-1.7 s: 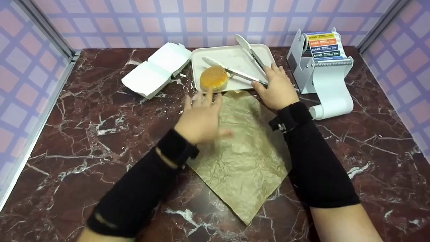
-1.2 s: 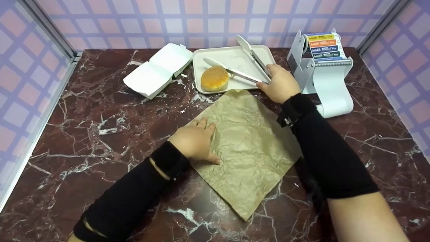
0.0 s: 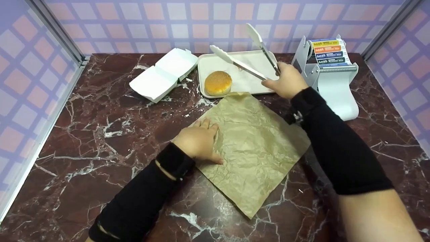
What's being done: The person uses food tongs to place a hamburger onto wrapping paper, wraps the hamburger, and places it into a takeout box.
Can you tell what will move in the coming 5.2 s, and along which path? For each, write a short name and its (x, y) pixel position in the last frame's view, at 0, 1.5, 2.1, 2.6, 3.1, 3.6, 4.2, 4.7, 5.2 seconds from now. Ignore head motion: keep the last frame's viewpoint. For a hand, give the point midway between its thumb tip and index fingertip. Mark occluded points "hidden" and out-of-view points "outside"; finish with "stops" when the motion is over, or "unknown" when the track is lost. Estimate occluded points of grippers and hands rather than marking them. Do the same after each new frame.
metal food tongs with white tips: (257, 62) (249, 90) (269, 98) (279, 129) (279, 134) (280, 122) (268, 70) (261, 72) (256, 73)
sesame bun hamburger: (218, 83) (218, 78) (235, 85) (243, 122) (243, 129) stops
right hand: (265, 75) (262, 96) (286, 106) (300, 131) (299, 134) (296, 125) (280, 83) (272, 81) (269, 82)

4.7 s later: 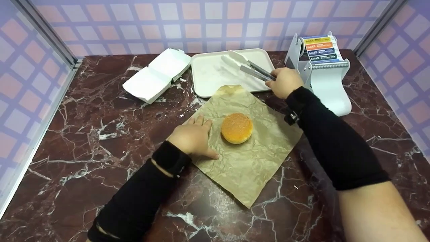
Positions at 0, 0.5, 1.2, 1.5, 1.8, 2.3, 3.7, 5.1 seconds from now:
metal food tongs with white tips: (254, 71) (250, 72) (242, 73) (243, 73) stops
brown wrapping paper: (240, 143) (240, 143) (240, 143) (240, 143) (240, 143) (240, 143) (235, 138) (235, 136)
right hand: (266, 79) (262, 80) (256, 82) (257, 83) (256, 82) (252, 75) (230, 80) (233, 119)

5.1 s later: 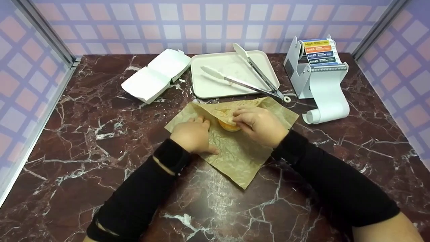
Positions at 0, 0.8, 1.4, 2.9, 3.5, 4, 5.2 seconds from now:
brown wrapping paper: (234, 137) (234, 138) (234, 138) (232, 134) (233, 123) (234, 119) (229, 121)
left hand: (211, 133) (222, 115) (233, 118) (232, 118) (228, 107) (229, 115) (221, 115)
right hand: (232, 120) (233, 129) (236, 119) (247, 158) (245, 122) (245, 107) (228, 115)

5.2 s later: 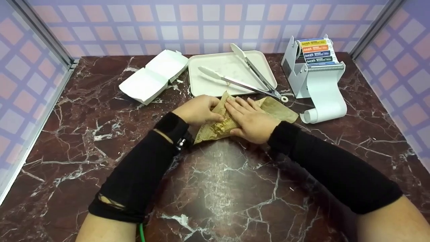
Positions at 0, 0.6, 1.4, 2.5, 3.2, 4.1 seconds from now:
brown wrapping paper: (226, 121) (224, 121) (222, 121) (222, 121) (220, 122) (218, 122)
left hand: (219, 115) (205, 127) (191, 131) (190, 109) (177, 114) (179, 110)

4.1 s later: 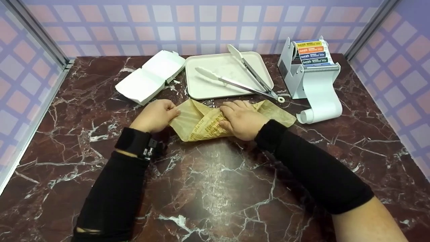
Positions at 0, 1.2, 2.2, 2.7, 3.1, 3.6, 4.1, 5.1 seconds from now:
brown wrapping paper: (215, 122) (215, 121) (215, 120) (215, 120) (217, 120) (225, 120) (230, 117) (235, 117)
left hand: (177, 111) (196, 99) (189, 90) (208, 103) (215, 104) (223, 102) (222, 102) (227, 107)
right hand: (218, 113) (217, 113) (216, 112) (216, 111) (217, 110) (226, 118) (226, 117) (229, 119)

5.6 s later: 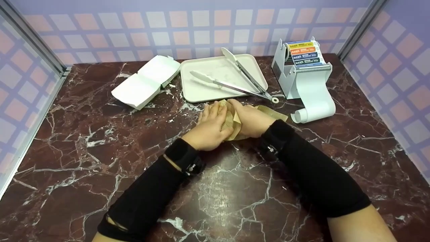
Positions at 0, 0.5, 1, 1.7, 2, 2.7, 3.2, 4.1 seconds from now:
left hand: (226, 112) (227, 116) (229, 116) (228, 116) (228, 115) (230, 123) (227, 125) (223, 125)
right hand: (225, 115) (226, 114) (224, 115) (233, 115) (238, 111) (232, 113) (230, 119) (232, 117)

